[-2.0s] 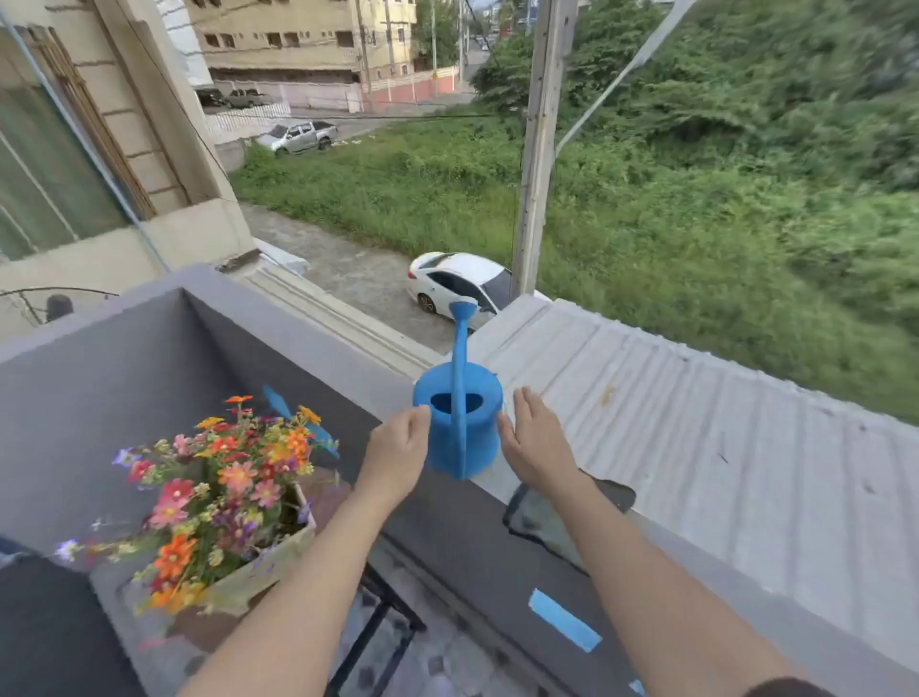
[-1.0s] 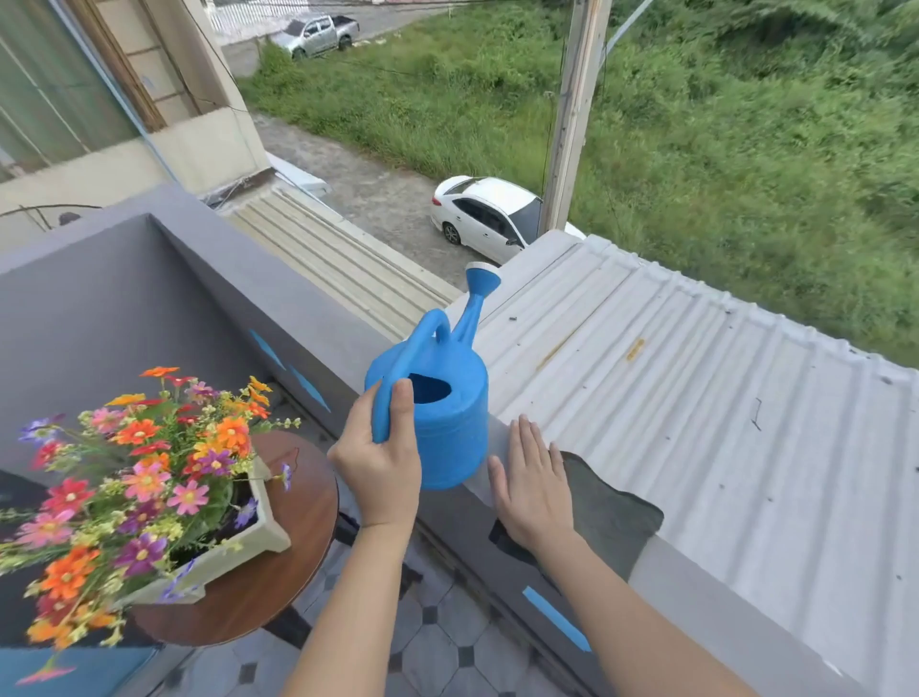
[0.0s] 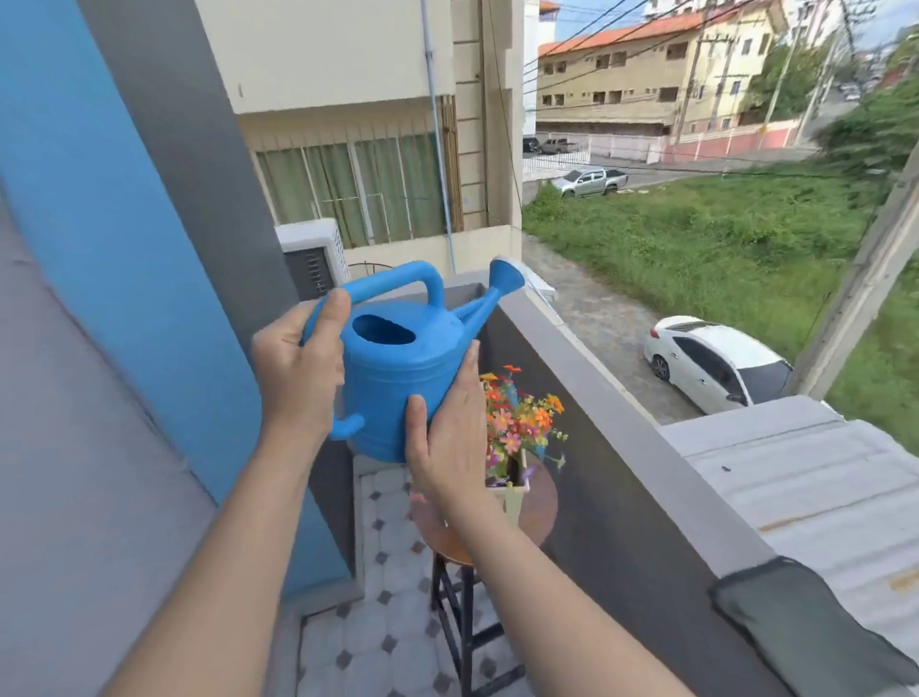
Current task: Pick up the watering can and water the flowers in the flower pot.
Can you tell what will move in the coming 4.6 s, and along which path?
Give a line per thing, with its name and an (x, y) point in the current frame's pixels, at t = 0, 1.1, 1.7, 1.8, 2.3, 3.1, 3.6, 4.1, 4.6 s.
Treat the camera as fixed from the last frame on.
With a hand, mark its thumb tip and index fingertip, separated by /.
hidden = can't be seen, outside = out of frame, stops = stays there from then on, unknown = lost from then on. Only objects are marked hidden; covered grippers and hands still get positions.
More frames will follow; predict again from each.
blue watering can: (399, 374) (281, 470) (262, 495) (266, 501) (271, 464) (261, 444) (254, 443) (227, 432) (245, 415)
left hand: (340, 289)/(351, 328) (253, 362)/(257, 392) (264, 369)/(268, 389) (274, 374)/(279, 390) (270, 335)/(267, 360) (274, 318)/(273, 346) (288, 308)/(290, 330) (271, 300)/(270, 324) (269, 283)/(268, 308)
right hand: (415, 389)/(470, 345) (276, 482)/(370, 433) (270, 502)/(360, 453) (274, 509)/(366, 462) (278, 456)/(364, 422) (277, 425)/(363, 405) (274, 426)/(363, 411) (251, 419)/(337, 405) (264, 394)/(348, 380)

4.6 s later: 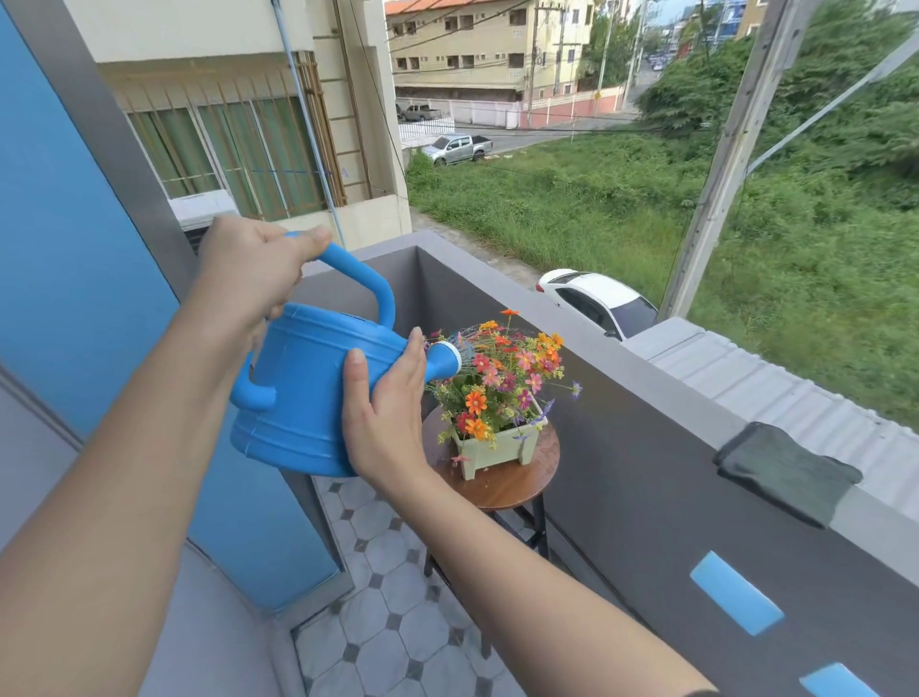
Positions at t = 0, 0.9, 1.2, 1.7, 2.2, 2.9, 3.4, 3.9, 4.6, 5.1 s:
blue watering can: (319, 385) (316, 389) (304, 421) (301, 403) (324, 393) (355, 371) (333, 404) (360, 413) (401, 389) (328, 562)
left hand: (329, 224)/(315, 259) (329, 222)/(317, 257) (342, 244)/(330, 274) (335, 231)/(323, 263) (337, 224)/(331, 251) (333, 210)/(323, 243) (335, 244)/(326, 269) (317, 272)/(314, 304) (295, 390)/(310, 428) (299, 605)/(309, 641)
right hand: (350, 353)/(415, 330) (352, 355)/(410, 330) (344, 384)/(411, 360) (340, 369)/(407, 346) (347, 356)/(417, 333) (367, 330)/(418, 307) (346, 368)/(404, 342) (368, 383)/(411, 347) (388, 429)/(410, 363) (345, 588)/(349, 532)

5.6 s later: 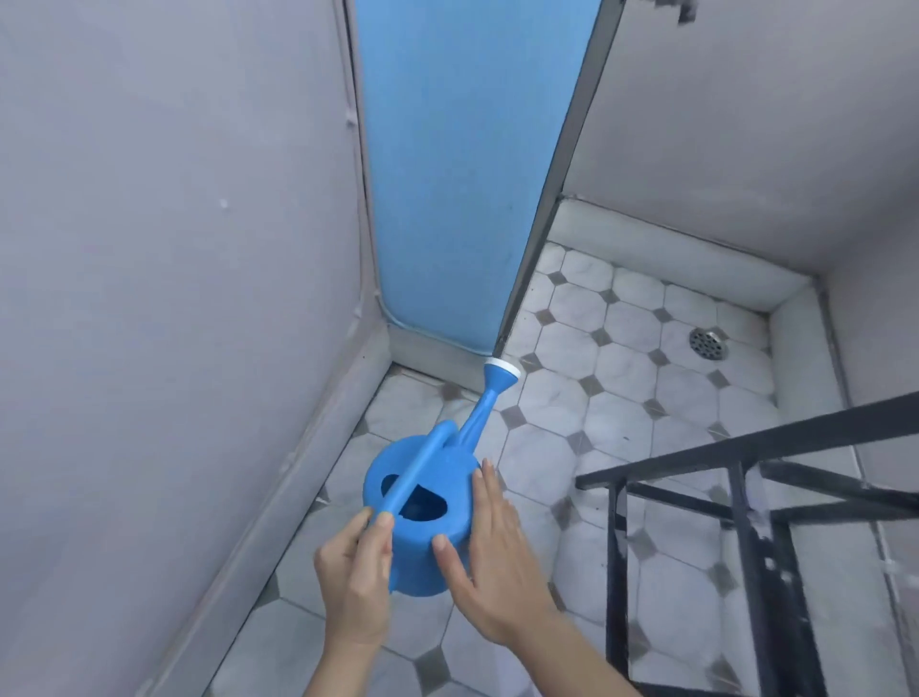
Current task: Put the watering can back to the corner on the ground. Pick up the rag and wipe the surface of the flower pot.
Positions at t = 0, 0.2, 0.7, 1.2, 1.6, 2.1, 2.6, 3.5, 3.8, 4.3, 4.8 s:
blue watering can: (422, 503) (425, 508) (425, 498) outside stops
left hand: (388, 520)/(373, 566) (400, 530)/(394, 563) (403, 544)/(403, 558) (309, 458)/(333, 416) unknown
right hand: (436, 544)/(482, 464) (425, 550)/(469, 481) (428, 545)/(464, 483) (424, 488)/(492, 385) unknown

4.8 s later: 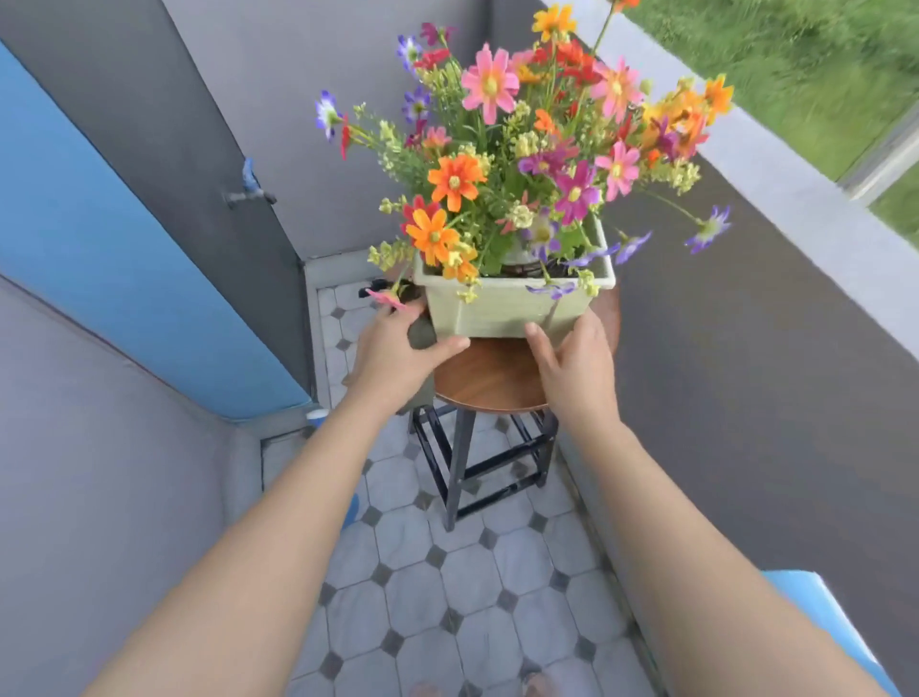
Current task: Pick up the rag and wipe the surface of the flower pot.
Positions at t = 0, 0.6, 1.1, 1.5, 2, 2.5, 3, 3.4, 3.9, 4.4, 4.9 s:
dark gray rag: (416, 359) (406, 286) hidden hidden hidden hidden hidden hidden hidden hidden hidden
pale green flower pot with colorful flowers: (511, 266) (514, 196) hidden hidden hidden hidden hidden hidden hidden hidden hidden
left hand: (469, 335)/(442, 297) (451, 255)/(418, 226) unknown
right hand: (531, 322)/(564, 302) (547, 258)/(575, 255) unknown

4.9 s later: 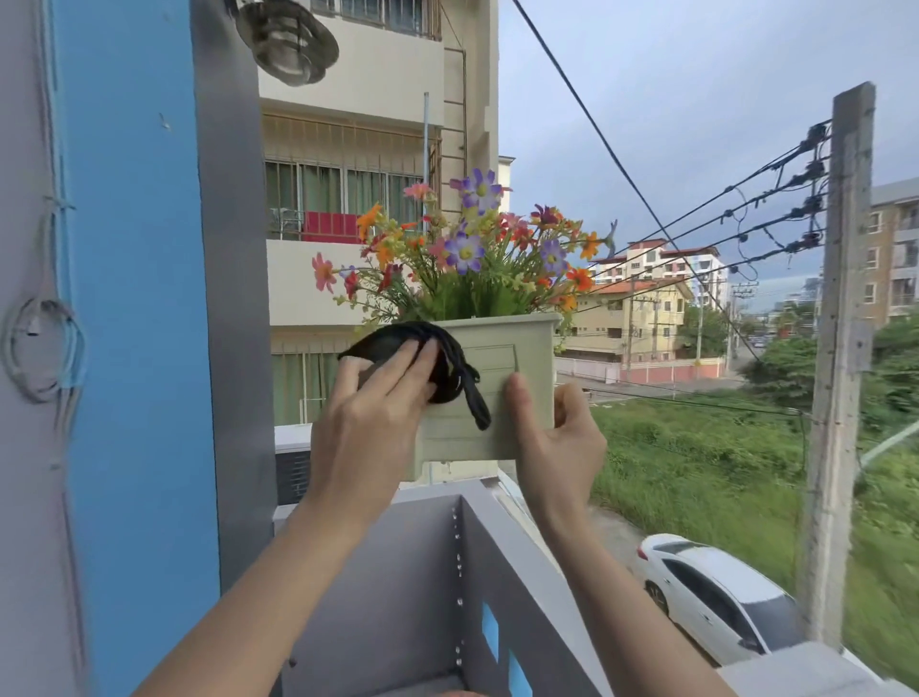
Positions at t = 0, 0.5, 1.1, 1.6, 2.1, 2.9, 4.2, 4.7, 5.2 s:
dark gray rag: (416, 362) (405, 417) (400, 442) (396, 440) (359, 436) (345, 458) (410, 450) (432, 424) (404, 464)
pale green flower pot with colorful flowers: (474, 371) (499, 370) (496, 392) (495, 421) (485, 423) (447, 440) (478, 425) (503, 425) (512, 461)
left hand: (423, 389)/(436, 352) (410, 425)/(403, 396) (416, 447)/(434, 426) (399, 437)/(411, 409) (357, 408)/(380, 398) (390, 436)/(373, 437) (398, 500)/(419, 451) (438, 454)/(436, 392) (429, 451)/(442, 436)
right hand: (520, 376)/(541, 424) (550, 381)/(540, 398) (556, 406)/(542, 414) (548, 437)/(534, 437) (553, 428)/(531, 428) (527, 439)/(524, 439) (495, 448)/(548, 397) (524, 446)/(543, 404) (549, 484)/(539, 455)

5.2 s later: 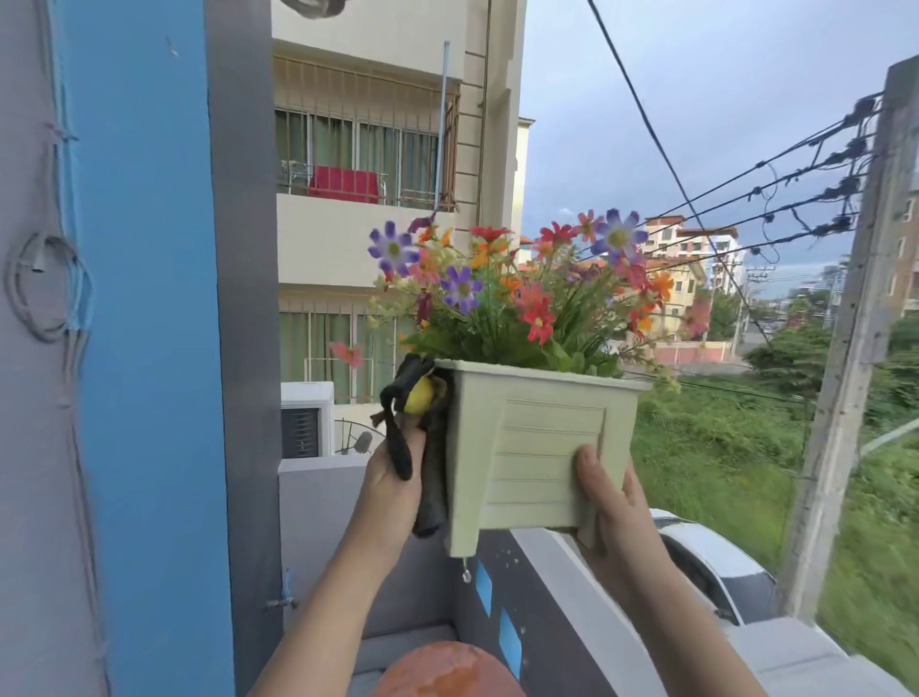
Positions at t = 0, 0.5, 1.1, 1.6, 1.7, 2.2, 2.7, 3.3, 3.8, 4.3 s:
dark gray rag: (422, 424) (406, 403) (412, 392) (488, 412) (467, 402) (402, 452) (358, 443) (427, 438) (426, 419) (478, 386)
pale green flower pot with colorful flowers: (534, 428) (530, 435) (527, 429) (541, 440) (540, 436) (529, 440) (467, 399) (495, 417) (498, 429) (500, 419)
left hand: (449, 413)/(461, 399) (422, 401)/(438, 408) (400, 405)/(400, 365) (502, 430)/(494, 376) (476, 409)/(469, 359) (447, 451)/(423, 418) (398, 435)/(362, 401) (443, 461)/(427, 431) (421, 426)/(416, 384) (461, 371)/(494, 386)
right hand: (574, 453)/(560, 424) (573, 467)/(552, 433) (596, 464)/(559, 432) (594, 458)/(557, 442) (595, 462)/(554, 444) (608, 470)/(558, 441) (563, 409)/(578, 387) (526, 445)/(537, 408) (537, 451)/(545, 415) (524, 434)/(551, 398)

